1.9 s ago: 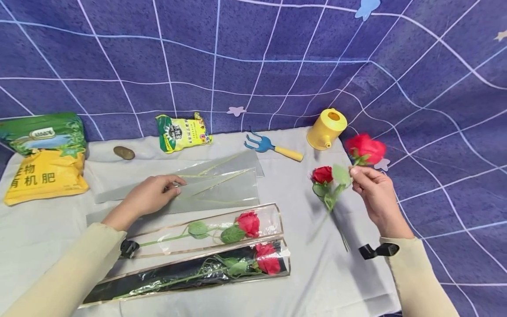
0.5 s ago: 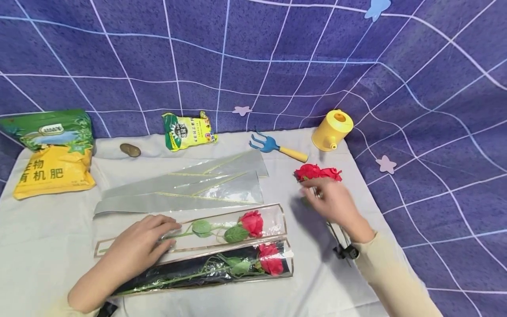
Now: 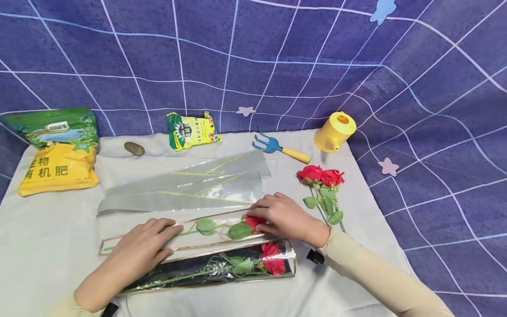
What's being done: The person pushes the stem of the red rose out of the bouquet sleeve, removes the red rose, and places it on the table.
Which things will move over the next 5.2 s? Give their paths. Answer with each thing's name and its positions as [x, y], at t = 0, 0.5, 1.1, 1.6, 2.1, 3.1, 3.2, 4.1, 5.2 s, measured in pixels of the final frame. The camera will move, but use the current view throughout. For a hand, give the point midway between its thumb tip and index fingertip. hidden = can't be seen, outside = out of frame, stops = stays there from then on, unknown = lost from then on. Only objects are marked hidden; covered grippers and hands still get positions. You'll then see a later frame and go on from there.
pale pink clear bouquet sleeve: [212, 229] [214, 224] [215, 219] [212, 199] [213, 200] [228, 173] [235, 176] [227, 183] [234, 179]
red rose with leafy stem: [225, 226] [230, 218] [231, 216] [232, 193] [234, 191] [246, 160] [254, 166] [257, 164] [271, 156]
left hand: [173, 240] [172, 235] [167, 235] [160, 216] [173, 201] [186, 195] [191, 197] [199, 205] [185, 208]
right hand: [245, 221] [249, 214] [252, 212] [262, 190] [266, 185] [252, 175] [257, 165] [240, 176] [265, 155]

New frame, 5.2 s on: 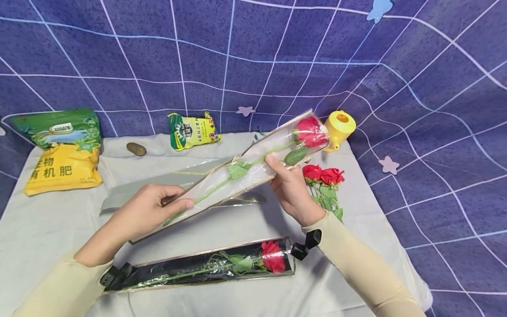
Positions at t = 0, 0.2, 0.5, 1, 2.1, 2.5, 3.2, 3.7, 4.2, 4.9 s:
pale pink clear bouquet sleeve: [232, 177] [231, 177] [231, 177] [232, 178] [228, 179] [222, 182] [226, 178] stops
red rose with leafy stem: [269, 155] [269, 154] [269, 154] [272, 145] [282, 148] [276, 149] [273, 144] [272, 154] [279, 154] [286, 150]
left hand: [184, 206] [185, 206] [192, 202] [199, 197] [173, 206] [173, 206] [192, 201] [181, 205] [186, 206] [180, 207]
right hand: [263, 154] [262, 153] [259, 154] [247, 163] [261, 156] [265, 154] [264, 152] [267, 150] [256, 159] [264, 154]

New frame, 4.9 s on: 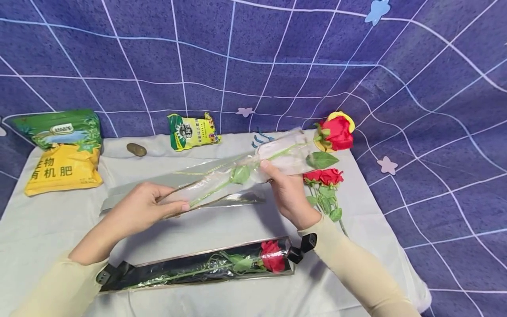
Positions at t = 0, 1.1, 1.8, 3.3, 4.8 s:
pale pink clear bouquet sleeve: [227, 179] [222, 179] [226, 184] [215, 178] [204, 191]
red rose with leafy stem: [285, 150] [277, 152] [282, 149] [276, 144] [290, 170]
left hand: [181, 207] [192, 202] [200, 201] [189, 202] [163, 192]
right hand: [263, 154] [272, 148] [258, 155] [280, 153] [300, 165]

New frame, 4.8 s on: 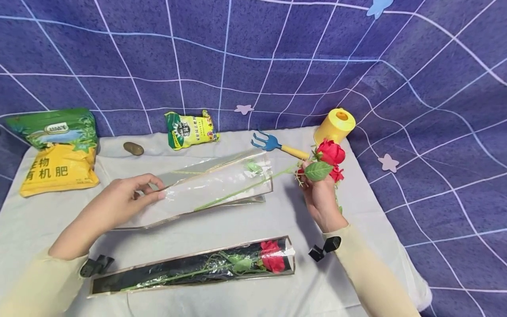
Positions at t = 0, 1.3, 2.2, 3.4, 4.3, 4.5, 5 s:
pale pink clear bouquet sleeve: [202, 191] [197, 206] [198, 208] [187, 216] [193, 215] [197, 208] [197, 208]
red rose with leafy stem: [289, 169] [339, 195] [314, 199] [308, 197] stops
left hand: [159, 193] [167, 201] [174, 202] [94, 231] [97, 227] [116, 230] [184, 272]
right hand: [300, 164] [335, 180] [302, 185] [252, 211] [255, 214] [255, 214] [243, 260]

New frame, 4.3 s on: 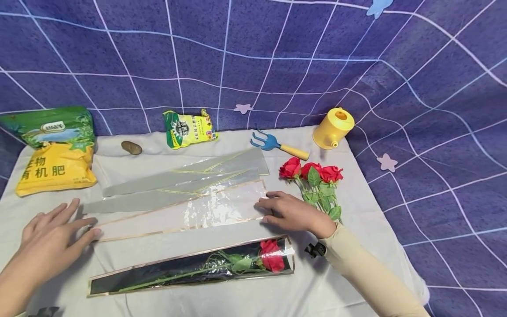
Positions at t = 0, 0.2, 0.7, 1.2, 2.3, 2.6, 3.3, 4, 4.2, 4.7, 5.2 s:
black clear bouquet sleeve: [202, 266] [202, 266] [203, 266] [200, 248] [198, 220] [201, 209] [220, 184] [223, 183] [225, 181] [226, 183] [233, 175]
red rose with leafy stem: [231, 263] [231, 263] [230, 263] [228, 246] [227, 212] [230, 198] [249, 170] [258, 165] [259, 163] [271, 166] [286, 161]
left hand: [95, 227] [114, 230] [183, 273] [175, 255] [173, 222] [173, 212] [183, 207] [182, 219] [182, 218] [188, 214] [170, 210]
right hand: [254, 213] [255, 214] [242, 260] [239, 239] [257, 194] [250, 205] [259, 169] [255, 166] [249, 168] [238, 175] [265, 162]

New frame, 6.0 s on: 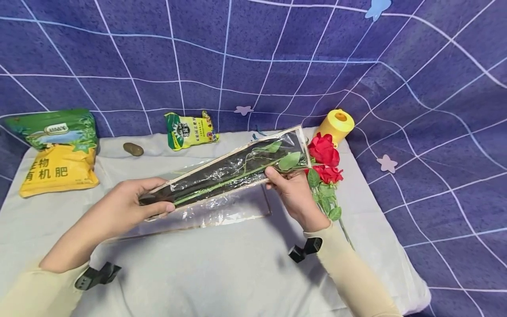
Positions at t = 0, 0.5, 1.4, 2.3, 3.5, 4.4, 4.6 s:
black clear bouquet sleeve: [222, 176] [226, 175] [225, 179] [226, 178] [226, 186] [216, 184] [215, 188]
red rose with leafy stem: [276, 166] [280, 158] [284, 157] [290, 157] [299, 153] [303, 157] [302, 156]
left hand: [171, 202] [182, 205] [194, 201] [191, 204] [195, 201] [197, 202] [199, 204]
right hand: [264, 163] [263, 159] [247, 171] [256, 169] [246, 169] stops

